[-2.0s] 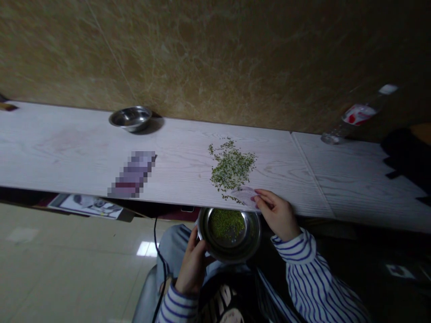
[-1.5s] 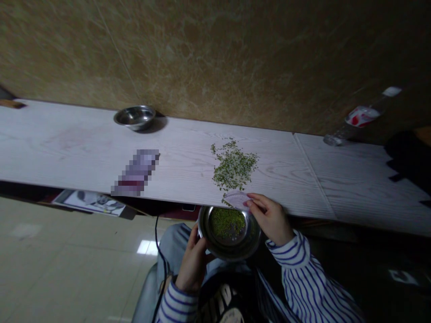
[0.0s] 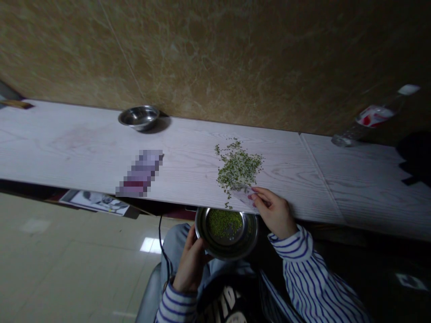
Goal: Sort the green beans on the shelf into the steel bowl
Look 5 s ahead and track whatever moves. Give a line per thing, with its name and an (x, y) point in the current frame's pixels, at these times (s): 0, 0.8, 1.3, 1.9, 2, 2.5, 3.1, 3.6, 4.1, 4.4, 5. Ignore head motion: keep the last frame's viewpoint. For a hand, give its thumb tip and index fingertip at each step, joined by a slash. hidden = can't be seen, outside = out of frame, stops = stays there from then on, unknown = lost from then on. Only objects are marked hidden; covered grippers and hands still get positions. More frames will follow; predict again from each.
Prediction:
clear plastic scraper: (244, 194) (238, 191) (230, 194) (226, 202) (229, 204) (252, 193) (242, 179) (248, 170) (243, 175) (249, 181) (249, 185)
right hand: (254, 196)/(250, 189) (248, 193)/(244, 186) (241, 192)/(236, 186) (237, 199)/(230, 194) (240, 200)/(233, 195) (261, 195)/(257, 188) (253, 178)/(247, 175) (260, 170)/(255, 165) (255, 175)/(249, 171) (260, 180)/(254, 176) (261, 186)/(254, 182)

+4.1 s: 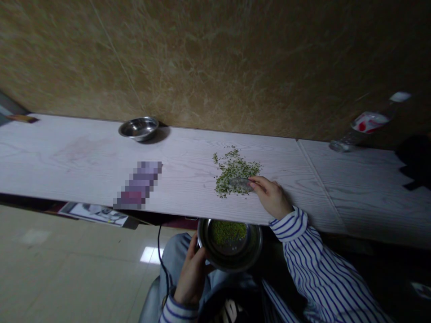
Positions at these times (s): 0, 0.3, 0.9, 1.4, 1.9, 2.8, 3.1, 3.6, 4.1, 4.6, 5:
clear plastic scraper: (241, 184) (247, 190) (247, 194) (258, 196) (260, 203) (253, 199) (251, 202) (252, 202) (248, 200) (244, 202) (236, 216)
right hand: (252, 184)/(247, 180) (258, 190)/(252, 185) (259, 195)/(252, 191) (270, 198)/(266, 192) (273, 204)/(268, 198) (264, 201)/(259, 194) (263, 203)/(258, 197) (264, 202)/(259, 196) (260, 201)/(254, 196) (256, 202)/(249, 197) (249, 215)/(242, 209)

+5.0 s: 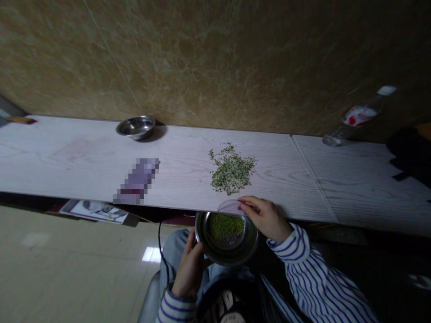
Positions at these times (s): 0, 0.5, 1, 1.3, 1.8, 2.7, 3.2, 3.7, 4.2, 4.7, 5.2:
steel bowl with green beans: (227, 236) (222, 234) (217, 233) (211, 232) (211, 230) (213, 231) (212, 230) (216, 232) (217, 232) stops
clear plastic scraper: (230, 207) (242, 192) (215, 147) (206, 145) (213, 163) (225, 134) (227, 151) (235, 161) (246, 149) (256, 151) (236, 160)
left hand: (208, 239)/(201, 222) (202, 240)/(197, 224) (194, 237)/(191, 224) (189, 234)/(186, 223) (189, 233)/(186, 221) (192, 229)/(187, 222) (192, 230)/(188, 220) (197, 232)/(192, 219) (197, 233)/(193, 220) (202, 234)/(197, 220) (200, 237)/(195, 221)
right hand: (243, 205)/(236, 201) (246, 194)/(247, 184) (224, 145)/(222, 143) (214, 140)/(210, 140) (221, 157)/(216, 159) (232, 132)/(229, 132) (235, 148)/(231, 148) (247, 159)/(240, 158) (252, 150)/(248, 148) (262, 154)/(259, 151) (244, 162)/(240, 158)

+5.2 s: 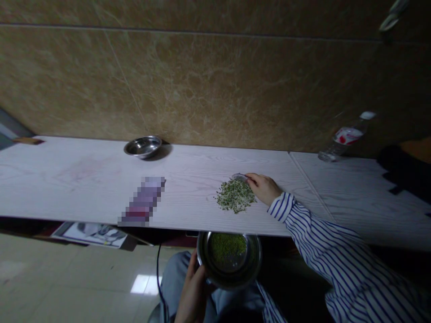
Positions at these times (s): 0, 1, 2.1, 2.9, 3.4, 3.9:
clear plastic scraper: (240, 178) (228, 200) (231, 211) (250, 222) (232, 219) (233, 221)
right hand: (248, 180)/(244, 176) (238, 201)/(231, 196) (243, 211)/(235, 206) (264, 224)/(256, 220) (244, 220)/(237, 215) (246, 222)/(239, 217)

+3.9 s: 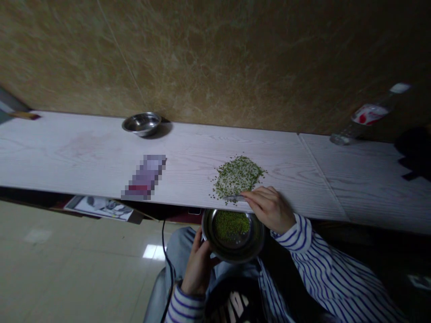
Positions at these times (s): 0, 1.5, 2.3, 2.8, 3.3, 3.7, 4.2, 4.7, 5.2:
steel bowl with green beans: (233, 233) (234, 233) (234, 233) (239, 235) (241, 236) (242, 237) (239, 237) (230, 238) (228, 237)
clear plastic scraper: (234, 199) (235, 203) (230, 207) (255, 198) (256, 203) (256, 201) (252, 201) (248, 200) (246, 202)
left hand: (214, 239)/(207, 223) (215, 239)/(208, 222) (215, 239)/(208, 222) (220, 241)/(213, 223) (222, 243)/(215, 223) (222, 243)/(214, 224) (218, 242)/(210, 224) (210, 244)/(205, 227) (209, 247)/(204, 229)
right hand: (248, 200)/(241, 195) (250, 204)/(241, 199) (245, 208)/(237, 203) (267, 201)/(260, 195) (273, 207)/(265, 202) (271, 204)/(263, 198) (266, 203)/(258, 198) (263, 202)/(254, 197) (263, 204)/(254, 199)

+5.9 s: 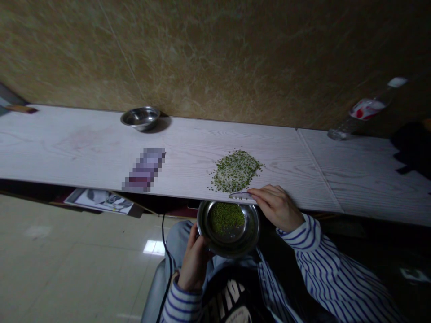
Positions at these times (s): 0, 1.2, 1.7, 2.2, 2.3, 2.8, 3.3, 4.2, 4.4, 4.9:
steel bowl with green beans: (228, 226) (218, 224) (216, 223) (217, 223) (217, 223) (217, 224) (216, 223) (209, 219) stops
clear plastic scraper: (240, 196) (228, 190) (230, 194) (228, 196) (227, 196) (229, 195) (226, 192) (215, 186) (213, 185) (206, 194)
left hand: (210, 236)/(205, 218) (198, 236)/(194, 217) (197, 235)/(194, 218) (197, 235)/(194, 217) (198, 235)/(194, 217) (198, 234)/(195, 217) (197, 233)/(193, 216) (191, 231)/(187, 213) stops
right hand: (255, 197)/(246, 192) (238, 195)/(233, 188) (240, 198)/(235, 190) (242, 200)/(236, 193) (242, 201)/(235, 193) (241, 198)/(234, 191) (236, 196)/(231, 189) (227, 188)/(221, 182) (224, 187)/(219, 181) (218, 193)/(212, 188)

